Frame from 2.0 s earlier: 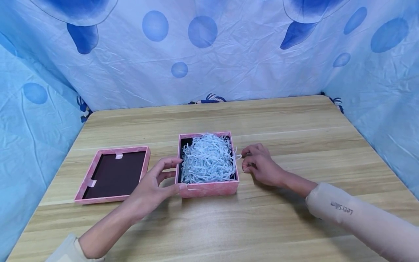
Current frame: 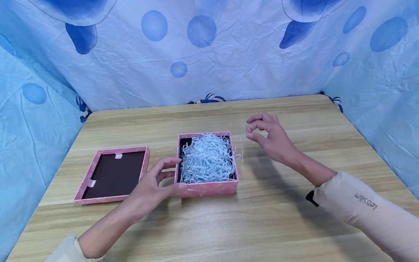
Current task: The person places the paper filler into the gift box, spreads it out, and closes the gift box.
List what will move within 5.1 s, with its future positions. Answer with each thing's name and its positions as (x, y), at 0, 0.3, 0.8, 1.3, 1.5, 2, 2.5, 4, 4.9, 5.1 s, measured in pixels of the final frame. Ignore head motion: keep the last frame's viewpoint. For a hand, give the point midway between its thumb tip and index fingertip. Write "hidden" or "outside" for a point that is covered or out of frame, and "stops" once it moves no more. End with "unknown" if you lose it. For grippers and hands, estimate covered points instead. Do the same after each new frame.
single light blue paper strand: (242, 138) (235, 135) (227, 133) (215, 134) hidden hidden hidden hidden hidden hidden
right hand: (246, 136) (240, 134) (232, 132) (218, 138) (213, 144) (200, 147) (186, 163) (182, 166) (185, 154) (184, 153)

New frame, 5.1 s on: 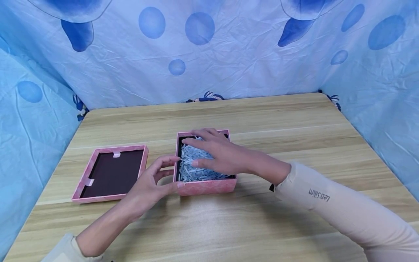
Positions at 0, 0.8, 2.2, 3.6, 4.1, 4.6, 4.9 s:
left hand: (176, 172) (171, 167) (134, 148) (72, 155) (76, 156) (78, 157) (74, 153)
right hand: (183, 152) (168, 148) (135, 151) (129, 161) (127, 161) (128, 160) (128, 157)

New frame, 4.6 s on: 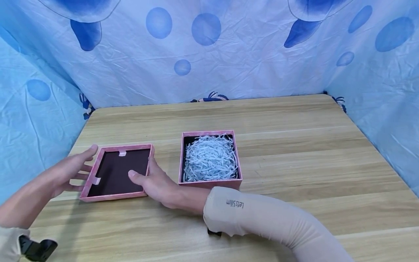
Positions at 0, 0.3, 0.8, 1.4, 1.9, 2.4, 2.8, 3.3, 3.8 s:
pink gift box lid with ribbon bow: (119, 172) (120, 169) (117, 162) (125, 145) (150, 135) (173, 127) (190, 125) (202, 125) (201, 124)
left hand: (85, 155) (82, 151) (77, 142) (84, 128) (109, 118) (130, 110) (146, 109) (161, 106) (164, 106)
right hand: (134, 159) (135, 156) (134, 151) (147, 138) (181, 128) (208, 118) (227, 113) (238, 111) (231, 114)

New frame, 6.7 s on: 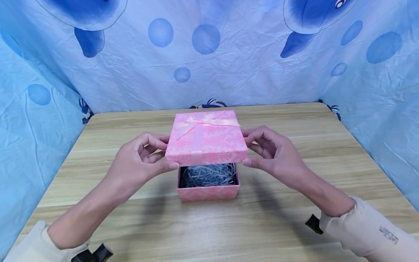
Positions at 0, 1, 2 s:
pink gift box lid with ribbon bow: (206, 136) (206, 155) (208, 164)
left hand: (167, 158) (171, 185) (176, 192)
right hand: (242, 154) (238, 177) (238, 185)

